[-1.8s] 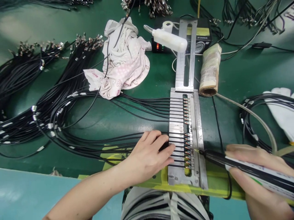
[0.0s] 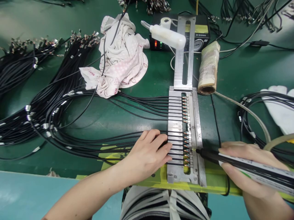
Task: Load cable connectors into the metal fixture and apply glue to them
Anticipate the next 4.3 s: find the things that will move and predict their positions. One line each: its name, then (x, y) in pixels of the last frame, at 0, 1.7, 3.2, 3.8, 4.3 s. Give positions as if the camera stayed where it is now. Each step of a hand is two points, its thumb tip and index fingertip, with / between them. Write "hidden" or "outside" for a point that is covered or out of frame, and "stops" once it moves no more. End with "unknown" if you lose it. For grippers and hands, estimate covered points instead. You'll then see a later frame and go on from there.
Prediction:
black glue syringe with white label: (250, 169) (251, 171) (252, 174) (257, 171) (269, 191)
left hand: (169, 155)/(169, 146) (170, 158)/(169, 151) (171, 158)/(168, 151) (171, 158)/(168, 151) (174, 166)/(168, 158)
right hand: (220, 153)/(219, 152) (223, 156)/(222, 156) (221, 161)/(221, 160) (229, 160)/(231, 153) (238, 177)/(243, 174)

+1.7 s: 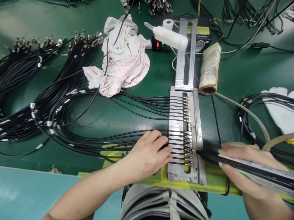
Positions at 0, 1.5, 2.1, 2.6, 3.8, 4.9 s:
black glue syringe with white label: (250, 170) (251, 172) (256, 169) (268, 189) (264, 193) (263, 192)
left hand: (171, 157)/(169, 150) (172, 157)/(169, 150) (171, 157)/(169, 150) (174, 165)/(168, 157) (175, 166)/(171, 156) (175, 166)/(171, 156)
right hand: (223, 155)/(222, 155) (221, 160)/(221, 158) (229, 159)/(231, 152) (238, 176)/(243, 173) (226, 173)/(227, 172) (226, 172)/(228, 171)

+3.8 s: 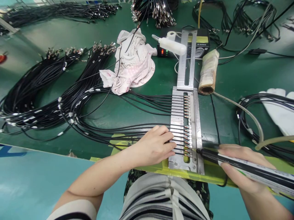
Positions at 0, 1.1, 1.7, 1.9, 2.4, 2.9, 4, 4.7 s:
black glue syringe with white label: (250, 170) (251, 169) (251, 173) (252, 173) (250, 173) (249, 174) (257, 178) (255, 178)
left hand: (175, 154)/(172, 147) (175, 154)/(172, 147) (176, 157)/(172, 152) (176, 157)/(172, 151) (176, 157)/(172, 151) (176, 157)/(172, 151) (175, 162)/(172, 156) (175, 162)/(171, 156)
right hand: (220, 158)/(220, 154) (220, 158)/(220, 154) (223, 160)/(222, 157) (222, 159)/(221, 157) (221, 161)/(220, 158) (223, 161)/(221, 158) (228, 166)/(225, 162) (223, 164)/(221, 161)

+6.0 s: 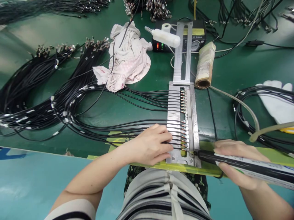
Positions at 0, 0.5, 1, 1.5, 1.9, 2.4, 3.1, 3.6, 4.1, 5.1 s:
black glue syringe with white label: (248, 167) (260, 155) (271, 143) (221, 118) (216, 114) (213, 80) (211, 77) (212, 70) (208, 55) (210, 49)
tape-wrapped cardboard tube: (205, 65) (205, 65) (205, 65) (209, 66) (208, 70) (204, 38) (203, 41) (205, 39) (205, 20) (212, 9)
left hand: (172, 156)/(168, 151) (173, 158)/(172, 151) (214, 158)/(213, 151) (209, 74)/(202, 73) (221, 74)/(208, 73) (215, 43)/(207, 46) (209, 50)/(201, 54) (208, 45)/(201, 47) (212, 25)/(198, 30) (167, 91)/(169, 88)

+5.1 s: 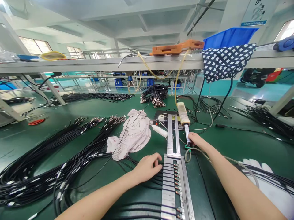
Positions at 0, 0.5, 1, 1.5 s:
left hand: (160, 166)/(162, 163) (145, 204)/(149, 199) (148, 211)/(150, 209) (151, 211)/(147, 209)
right hand: (184, 136)/(185, 137) (187, 135)/(188, 134) (184, 128)/(183, 125) (171, 125)/(175, 125)

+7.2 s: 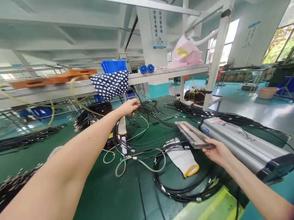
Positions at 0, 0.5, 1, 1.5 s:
hinged metal fixture: (193, 134) (179, 127) stops
looped bunch of black cables with connectors: (119, 134) (129, 135) (130, 135) (133, 141)
left hand: (139, 107)/(141, 106) (138, 114)/(141, 108) (142, 118)/(143, 112) (141, 119)/(138, 118)
right hand: (203, 141)/(202, 139) (186, 131)/(185, 133) (184, 133)/(188, 133) (231, 130)/(237, 129)

